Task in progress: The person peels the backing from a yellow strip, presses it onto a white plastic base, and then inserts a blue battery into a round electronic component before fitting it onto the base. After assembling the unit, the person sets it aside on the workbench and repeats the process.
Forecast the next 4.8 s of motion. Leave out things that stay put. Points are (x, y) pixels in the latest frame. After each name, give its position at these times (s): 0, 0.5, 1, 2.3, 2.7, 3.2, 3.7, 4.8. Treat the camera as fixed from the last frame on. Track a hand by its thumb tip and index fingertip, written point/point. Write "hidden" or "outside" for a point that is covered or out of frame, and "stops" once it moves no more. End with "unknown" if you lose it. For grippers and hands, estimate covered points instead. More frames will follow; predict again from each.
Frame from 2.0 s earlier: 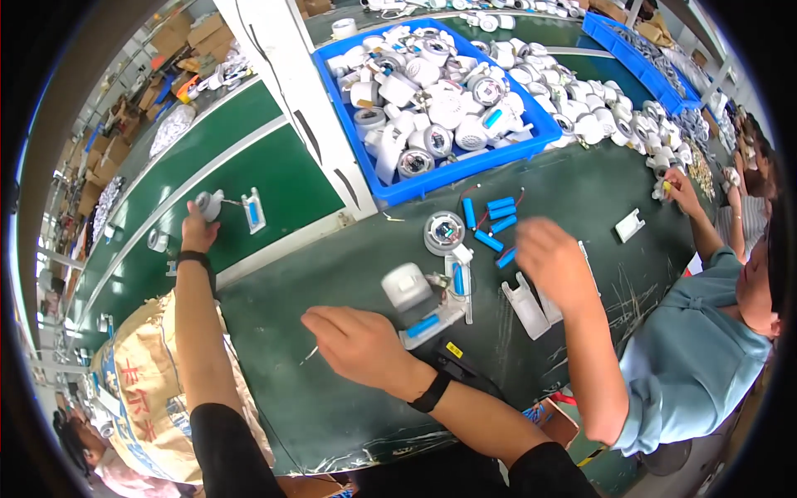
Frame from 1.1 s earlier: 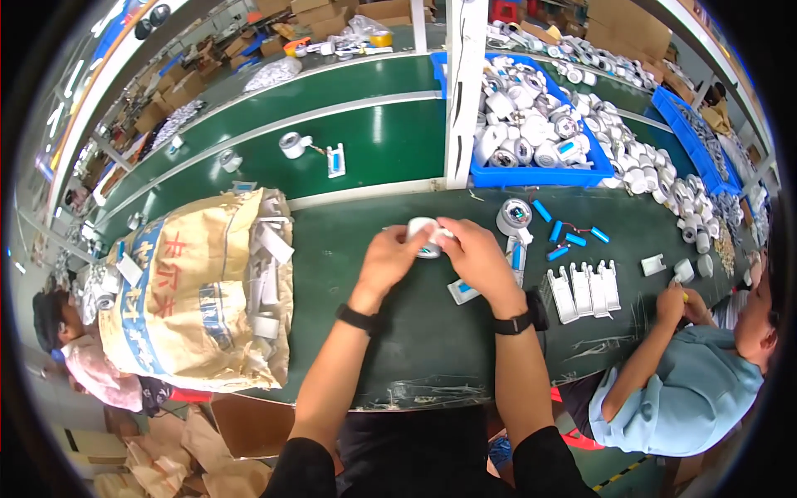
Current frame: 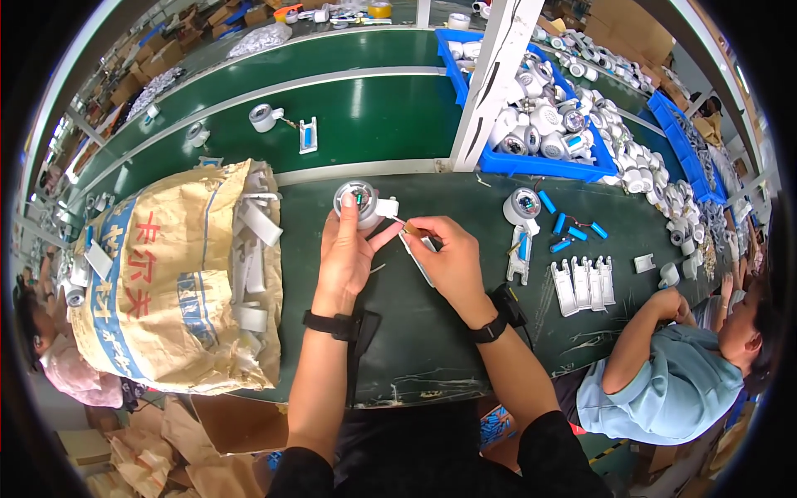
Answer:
round white component with wired battery base: (356, 203) (357, 200) (356, 200) (320, 112) (296, 113) (279, 117) stops
round white component with wired battery base: (523, 205) (523, 205) (523, 205) (523, 205) (523, 205) (428, 211) (368, 201) (360, 201)
left hand: (346, 195)/(363, 195) (340, 200)/(361, 187) (334, 201)/(362, 188) (307, 95)/(322, 111) (294, 95)/(287, 129) (431, 209)/(415, 189) (357, 200)/(375, 196) (350, 208)/(367, 189)
right hand: (411, 236)/(415, 221) (409, 240)/(411, 226) (407, 243)/(410, 230) (429, 231)/(437, 206) (514, 213)/(559, 190) (428, 231)/(448, 189) (400, 262)/(402, 235) (411, 245)/(418, 233)

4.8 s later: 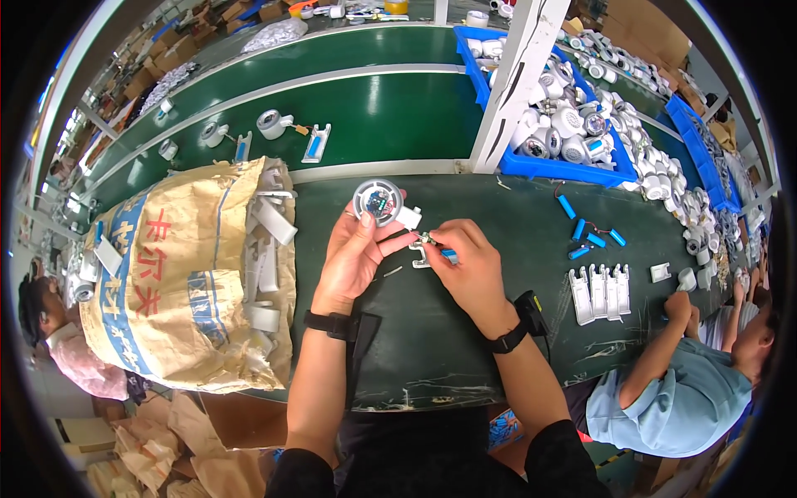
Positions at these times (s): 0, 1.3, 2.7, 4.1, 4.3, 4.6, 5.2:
round white component with wired battery base: (377, 202) (371, 201) (257, 121) stops
yellow backing strip: hidden hidden hidden (459, 302) (452, 306) (459, 310) (538, 296)
left hand: (367, 209)/(384, 190) (361, 209)/(381, 195) (294, 213)/(284, 195) (445, 296)/(461, 276) (440, 299)/(458, 281) (447, 302)/(464, 284) (461, 301)/(476, 295)
right hand: (429, 248)/(436, 236) (422, 250)/(429, 238) (380, 303)/(373, 297) (461, 321)/(460, 308) (464, 334)/(466, 324) (466, 335)/(467, 327) (544, 313)/(551, 308)

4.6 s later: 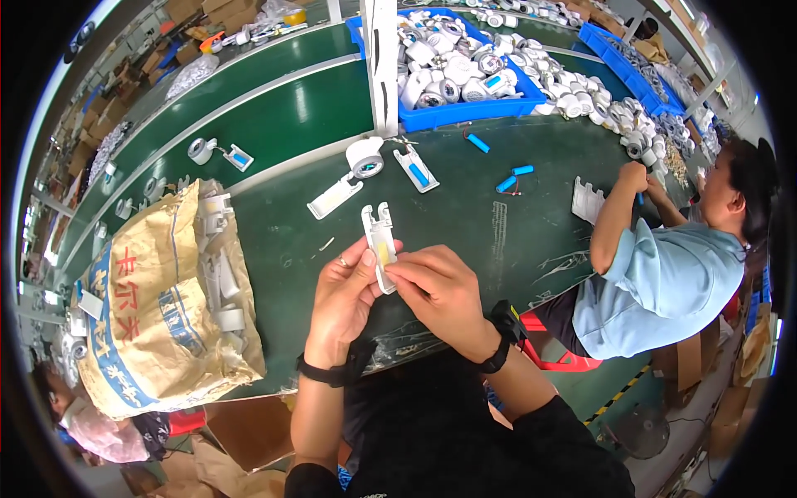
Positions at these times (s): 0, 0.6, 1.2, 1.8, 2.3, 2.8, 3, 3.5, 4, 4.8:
white plastic base: (381, 248) (401, 251) (564, 211) stops
white plastic base: (335, 197) (335, 197) (335, 197) (335, 197) (336, 198) (357, 304) (369, 302) (369, 306) (375, 303) (553, 218)
yellow backing strip: (384, 254) (459, 223) (522, 274) hidden hidden hidden hidden hidden hidden hidden
yellow backing strip: (333, 199) (333, 199) (333, 199) (333, 199) (351, 251) (373, 305) (380, 303) (381, 304) (386, 301) (528, 268)
left hand: (370, 250)/(386, 232) (388, 248)/(406, 242) (518, 242)/(503, 222) (273, 420)/(260, 405) (319, 437)/(310, 409) (351, 307)/(365, 279) (365, 306)/(373, 277) (366, 309)/(375, 281) (374, 304)/(382, 279) (534, 219)/(515, 207)
right hand: (398, 275)/(392, 266) (472, 238)/(476, 230) (530, 278)/(530, 273) (375, 312)/(366, 290) (340, 226)/(332, 220) (400, 335)/(389, 327) (398, 326)/(388, 318) (396, 323)/(387, 316) (402, 321)/(394, 314) (545, 281)/(546, 275)

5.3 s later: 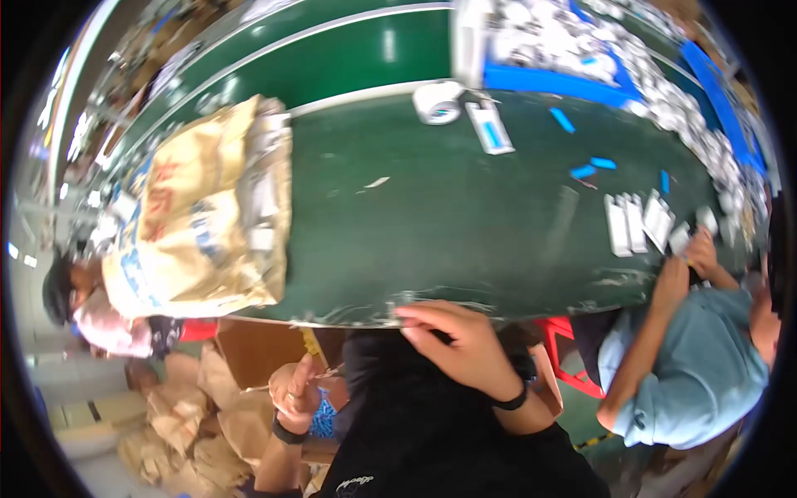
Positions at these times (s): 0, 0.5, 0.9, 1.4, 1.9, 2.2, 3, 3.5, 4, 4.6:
round white component with wired battery base: (437, 103) (437, 103) (437, 103) (416, 105) (390, 115) (382, 116) (371, 115) stops
left hand: (303, 368)/(306, 354) (288, 361)/(288, 349) (335, 352)/(349, 319) (434, 121)/(393, 84) (388, 112)/(384, 97) (373, 92)/(384, 105) (337, 110)/(358, 92) (331, 110)/(351, 98) (334, 111)/(353, 100) unknown
right hand: (413, 329)/(405, 314) (593, 181)/(581, 153) (554, 147)/(536, 119) (458, 158)/(469, 124) (436, 153)/(451, 102) (400, 129)/(404, 109) (397, 159)/(396, 144) (398, 146)/(406, 134) stops

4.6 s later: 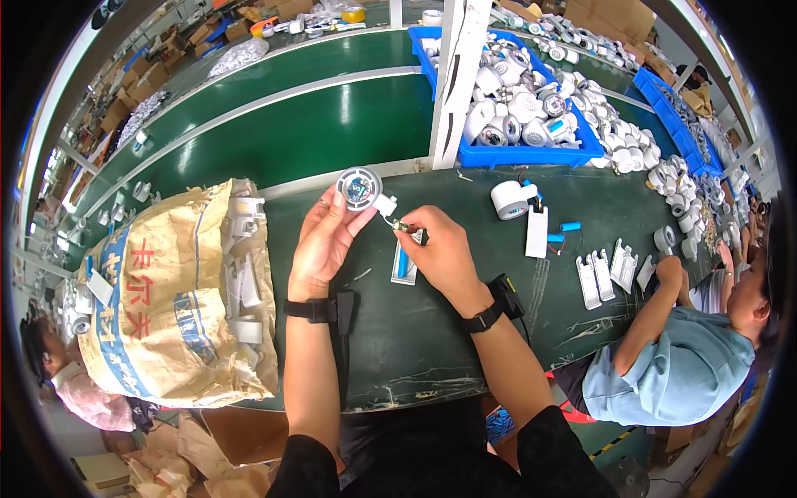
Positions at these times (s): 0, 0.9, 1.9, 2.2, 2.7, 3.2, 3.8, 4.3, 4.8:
round white component with wired battery base: (359, 188) (352, 184) (217, 139) (239, 141) stops
round white component with wired battery base: (509, 199) (509, 199) (509, 199) (504, 205) (385, 206) (341, 203) (335, 207) (332, 206) (324, 207)
right hand: (399, 233)/(407, 221) (390, 232)/(401, 213) (462, 202)/(472, 179) (519, 217)/(522, 182) (400, 227)/(394, 208) (390, 249)/(395, 225) (392, 244)/(394, 231) (384, 249)/(391, 242) (379, 254)/(380, 243)

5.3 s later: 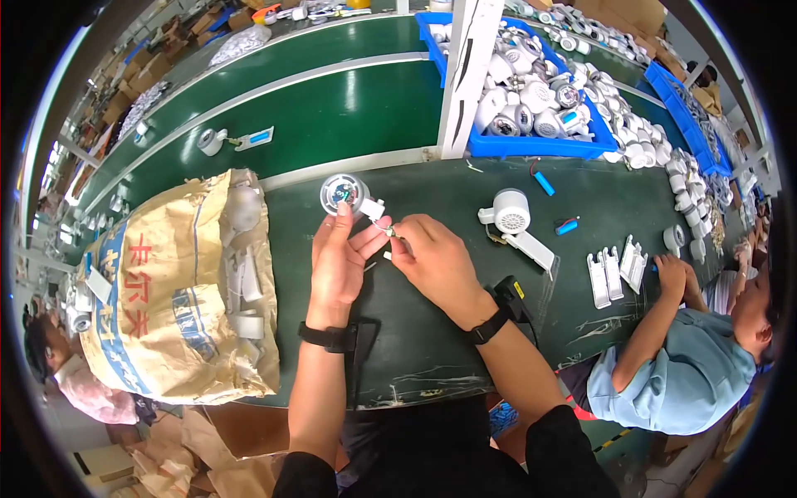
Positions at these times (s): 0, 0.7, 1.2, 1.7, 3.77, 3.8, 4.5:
round white component with wired battery base: (344, 195) (343, 199) (345, 181) (237, 113) (250, 120) stops
round white component with wired battery base: (674, 238) (674, 238) (674, 238) (674, 238) (674, 238) (674, 238) (340, 109)
right hand: (398, 243)/(402, 233) (400, 243)/(403, 233) (401, 233)/(402, 214) (409, 242)/(408, 218) (485, 205)/(493, 190) (479, 210)/(490, 197) (459, 209)/(456, 190)

